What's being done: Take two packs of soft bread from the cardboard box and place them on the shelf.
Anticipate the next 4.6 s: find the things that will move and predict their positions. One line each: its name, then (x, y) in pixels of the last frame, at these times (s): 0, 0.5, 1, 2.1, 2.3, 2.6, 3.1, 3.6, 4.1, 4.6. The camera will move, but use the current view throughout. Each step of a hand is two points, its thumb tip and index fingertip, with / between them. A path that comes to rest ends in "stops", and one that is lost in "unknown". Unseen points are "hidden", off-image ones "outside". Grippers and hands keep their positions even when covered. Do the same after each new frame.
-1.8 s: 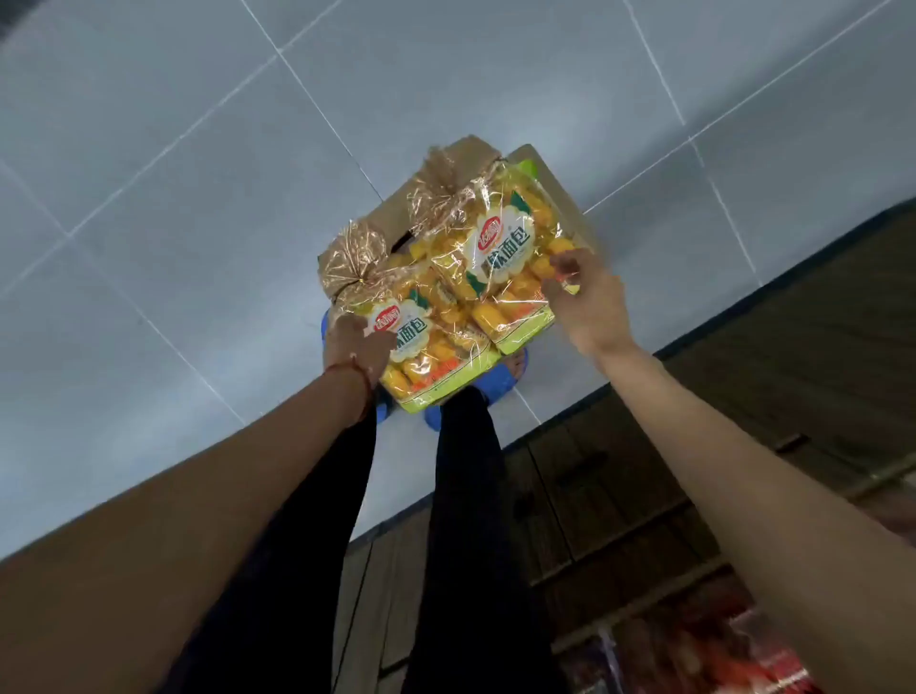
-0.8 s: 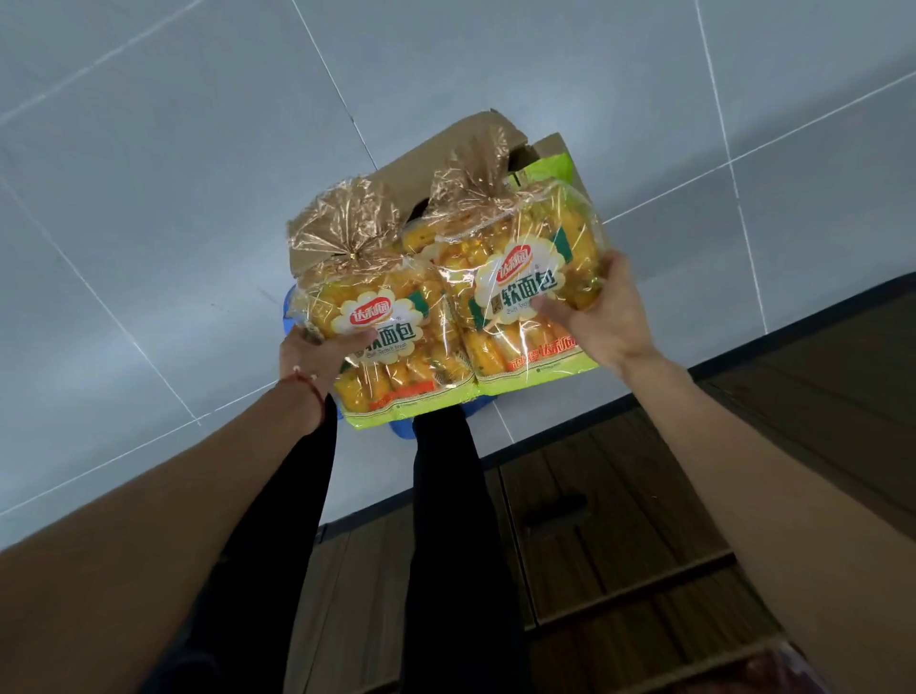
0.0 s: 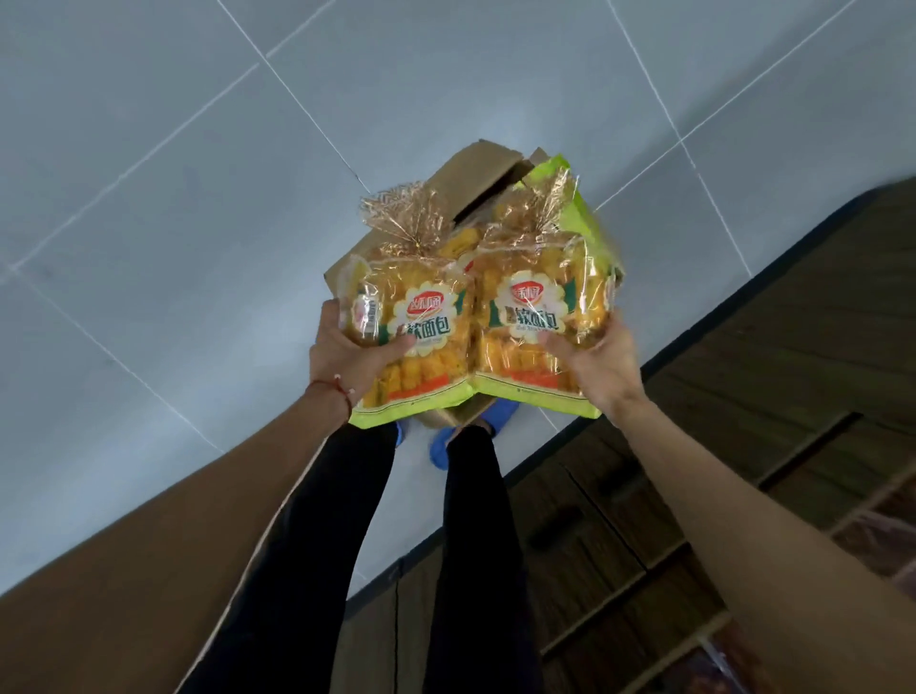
soft bread bag with gold tied top: (409, 323) (277, 307) outside hidden hidden hidden hidden hidden hidden hidden
soft bread bag with gold tied top: (538, 315) (505, 372) hidden hidden hidden hidden hidden hidden hidden hidden
left hand: (418, 340)/(365, 310) (235, 403)/(131, 327) unknown
right hand: (538, 337)/(571, 308) (505, 412)/(582, 346) unknown

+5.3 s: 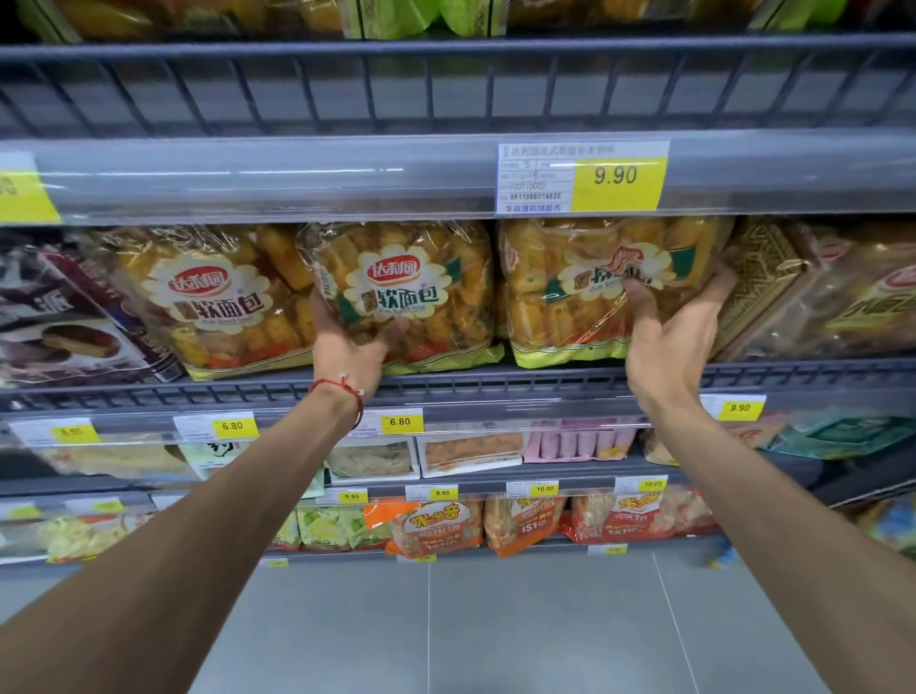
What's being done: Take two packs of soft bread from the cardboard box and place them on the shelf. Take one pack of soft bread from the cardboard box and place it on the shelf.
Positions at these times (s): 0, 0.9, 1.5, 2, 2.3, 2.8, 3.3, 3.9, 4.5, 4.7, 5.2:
soft bread bag with gold tied top: (402, 295) (404, 298) (393, 321) stops
soft bread bag with gold tied top: (604, 289) (606, 306) (562, 311) stops
left hand: (404, 321)/(342, 282) (430, 342)/(357, 322) (437, 393)/(443, 365) outside outside unknown
right hand: (634, 279)/(698, 261) (633, 346)/(701, 326) (528, 461)/(537, 436) outside unknown

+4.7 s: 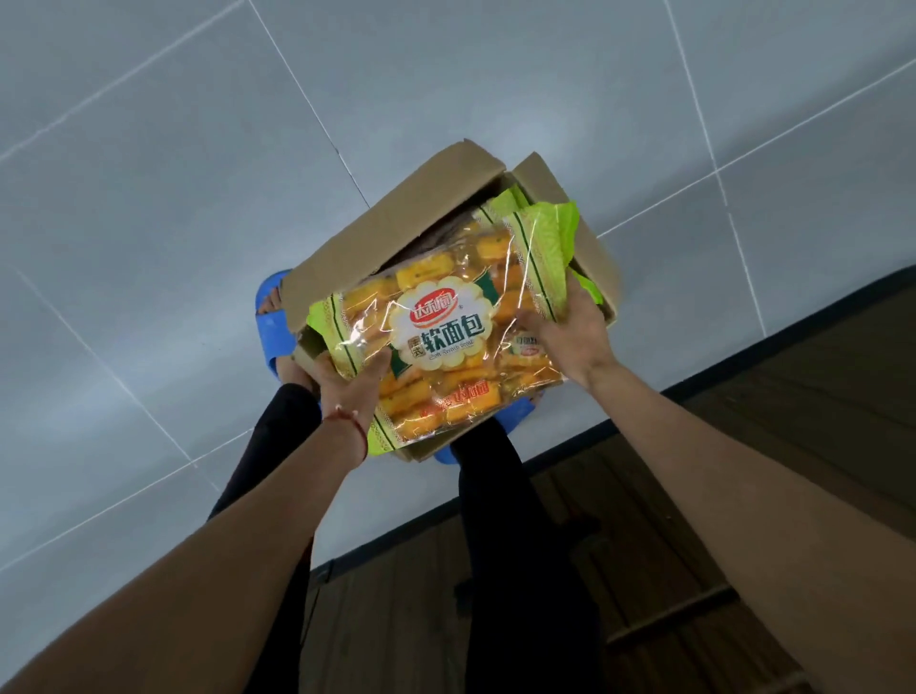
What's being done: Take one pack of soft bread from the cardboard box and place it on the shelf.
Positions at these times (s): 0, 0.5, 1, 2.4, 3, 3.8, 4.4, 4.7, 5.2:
flat soft bread pack with green ends: (444, 326) (323, 277) hidden hidden hidden hidden hidden hidden hidden
left hand: (393, 344)/(343, 344) (192, 249)/(163, 223) unknown
right hand: (507, 306)/(540, 269) (450, 310)/(505, 263) unknown

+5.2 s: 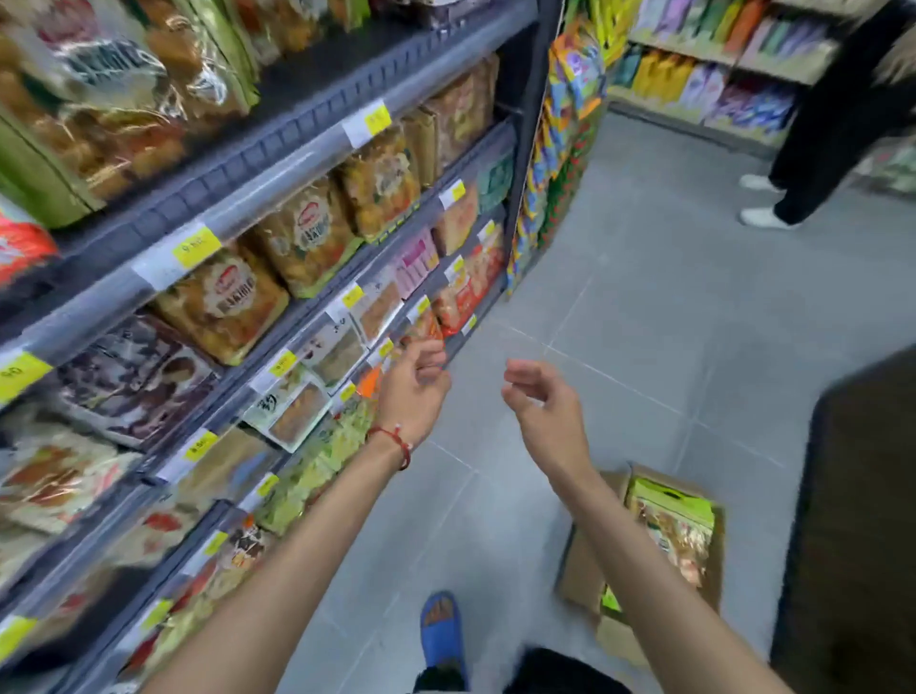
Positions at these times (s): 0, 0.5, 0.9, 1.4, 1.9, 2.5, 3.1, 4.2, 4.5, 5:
flat soft bread pack with green ends: (670, 537) (670, 537) (670, 537) (670, 537) (670, 537) (658, 552) (654, 553) (672, 557) (688, 564) (646, 503)
left hand: (439, 381)/(444, 354) (690, 575)/(691, 548) (734, 641)/(736, 620) (691, 589)/(695, 582) (665, 607)/(651, 604) (644, 574)/(623, 608) (643, 575)/(617, 606) (646, 578)/(607, 559) (658, 606)/(616, 583) (632, 583)/(508, 560)
right hand: (507, 392)/(503, 369) (786, 617)/(777, 586) (846, 660)/(835, 639) (783, 573)/(770, 560) (705, 525)/(696, 508) (679, 515)/(672, 493) (666, 530)/(669, 503) (717, 554)/(727, 518) (740, 555)/(750, 506) (710, 476)/(731, 406)

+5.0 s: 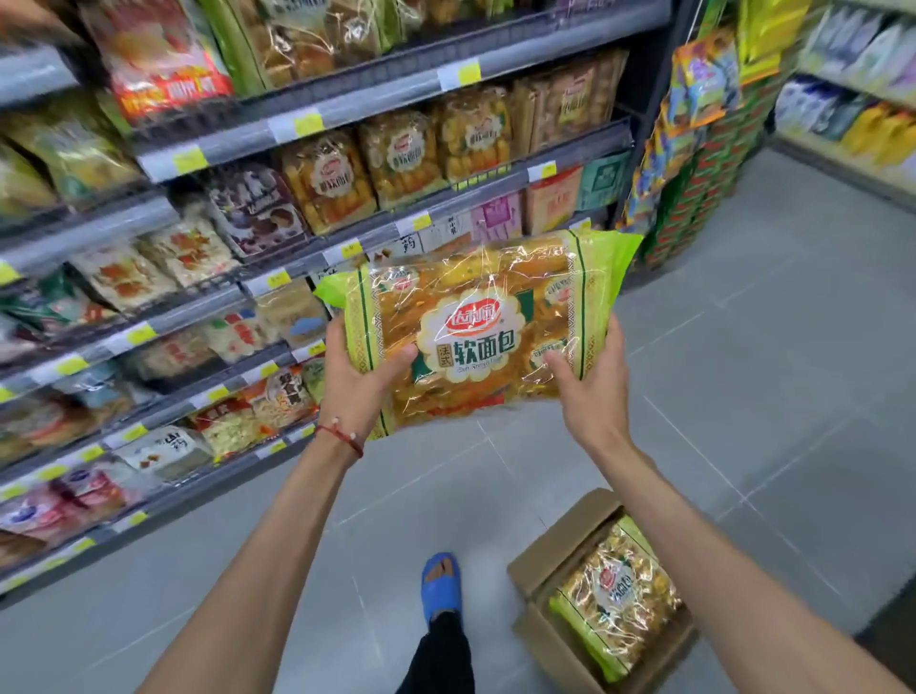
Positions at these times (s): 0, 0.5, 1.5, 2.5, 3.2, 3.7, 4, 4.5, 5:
flat soft bread pack with green ends: (475, 332) (433, 147) outside outside outside outside outside hidden hidden
left hand: (415, 345)/(351, 303) (380, 137)/(331, 114) outside outside outside (472, 60)/(476, 39) (522, 148)/(533, 130) (600, 374)/(623, 361) (667, 483)/(678, 486)
right hand: (548, 349)/(597, 306) (497, 169)/(556, 136) outside outside outside (497, 55)/(498, 51) (549, 157)/(548, 136) (615, 431)/(626, 413) (698, 570)/(706, 557)

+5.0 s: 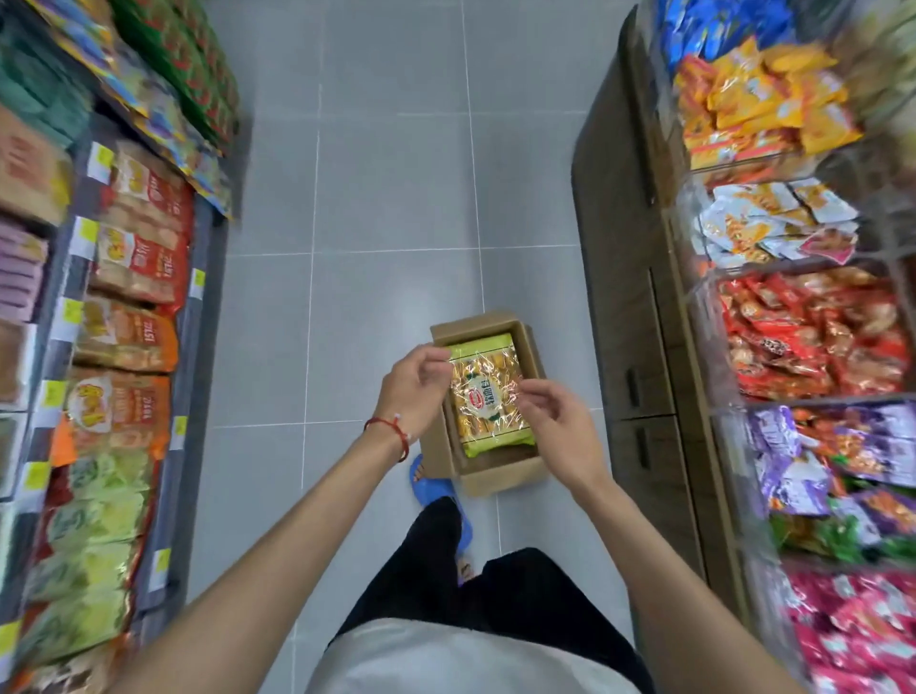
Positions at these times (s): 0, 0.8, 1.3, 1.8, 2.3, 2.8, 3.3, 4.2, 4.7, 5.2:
flat soft bread pack with green ends: (485, 395) (485, 395) (485, 395) (487, 408) (488, 414) (492, 413) (438, 425) (167, 473) outside outside
left hand: (446, 366)/(454, 356) (493, 445)/(496, 439) (483, 432)/(484, 433) (490, 419)/(483, 453) (482, 416)/(474, 444) (469, 417)/(454, 446) (390, 459)/(366, 463) outside outside unknown
right hand: (524, 401)/(518, 383) (539, 407)/(532, 403) (516, 388)/(509, 382) (496, 363)/(488, 338) (484, 367)/(481, 345) (489, 359)/(495, 338) (454, 385)/(465, 353) (191, 443)/(169, 385) outside outside

